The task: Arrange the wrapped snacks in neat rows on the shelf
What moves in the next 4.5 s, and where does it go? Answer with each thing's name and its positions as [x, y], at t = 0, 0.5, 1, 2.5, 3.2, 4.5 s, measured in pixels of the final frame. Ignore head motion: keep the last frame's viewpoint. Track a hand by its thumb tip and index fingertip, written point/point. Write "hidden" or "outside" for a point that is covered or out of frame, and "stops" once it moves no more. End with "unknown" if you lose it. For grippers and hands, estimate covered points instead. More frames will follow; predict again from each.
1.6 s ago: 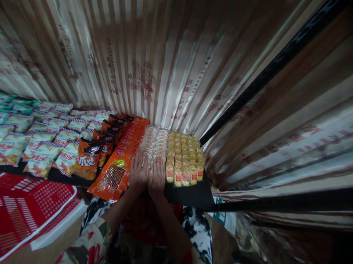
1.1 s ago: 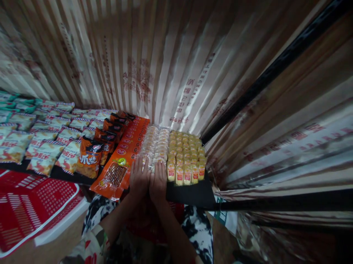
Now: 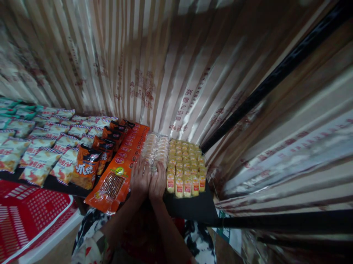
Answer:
left hand: [148, 172]/[147, 163] [150, 174]/[149, 163] [152, 175]/[150, 162] [155, 166]/[156, 155] [145, 194]/[141, 179] [147, 195]/[149, 186]
right hand: [156, 174]/[159, 163] [155, 160]/[155, 153] [148, 157]/[149, 151] [148, 194]/[152, 181] stops

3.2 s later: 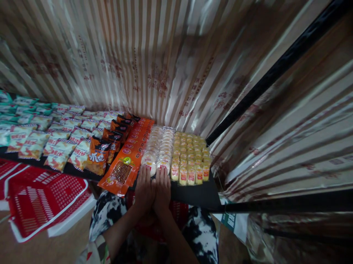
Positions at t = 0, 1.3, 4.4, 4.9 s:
left hand: [151, 181]/[148, 168] [153, 182]/[155, 174] [149, 218]/[152, 216] [148, 219]/[153, 211]
right hand: [156, 182]/[159, 169] [155, 182]/[157, 169] [159, 215]/[155, 212] unknown

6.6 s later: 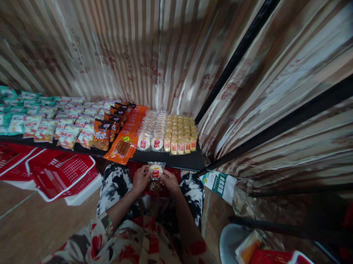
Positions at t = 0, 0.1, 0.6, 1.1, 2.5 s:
round white cake in clear wrapper with red label: [156, 171] [156, 169] [157, 156] [157, 150] [157, 146]
left hand: [150, 171]/[150, 168] [151, 171]/[151, 168] [152, 158]/[152, 155] [152, 152]/[152, 153] [153, 155]/[157, 150]
right hand: [158, 174]/[157, 172] [159, 172]/[158, 170] [161, 159]/[159, 156] [160, 157]/[163, 150] [158, 158]/[161, 148]

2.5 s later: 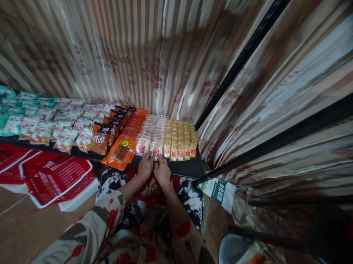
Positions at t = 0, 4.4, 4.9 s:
left hand: [152, 161]/[156, 156] [145, 173]/[146, 180] [143, 178]/[145, 179]

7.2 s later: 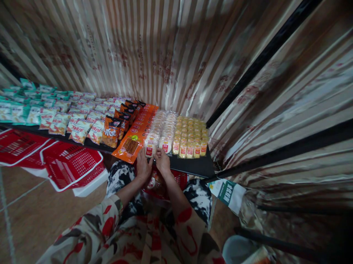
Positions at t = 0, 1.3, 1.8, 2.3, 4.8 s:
left hand: [152, 156]/[145, 147] [152, 150]/[149, 142] stops
right hand: [155, 155]/[155, 150] [163, 153]/[162, 146] stops

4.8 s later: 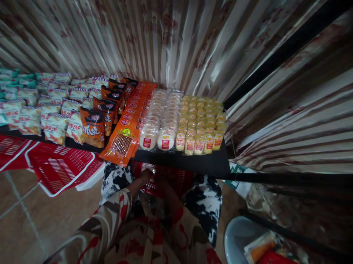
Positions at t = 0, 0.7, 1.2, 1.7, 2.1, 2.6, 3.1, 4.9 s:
round white cake in clear wrapper with red label: hidden hidden hidden [154, 171] [155, 175] [154, 180] [158, 173] [164, 147]

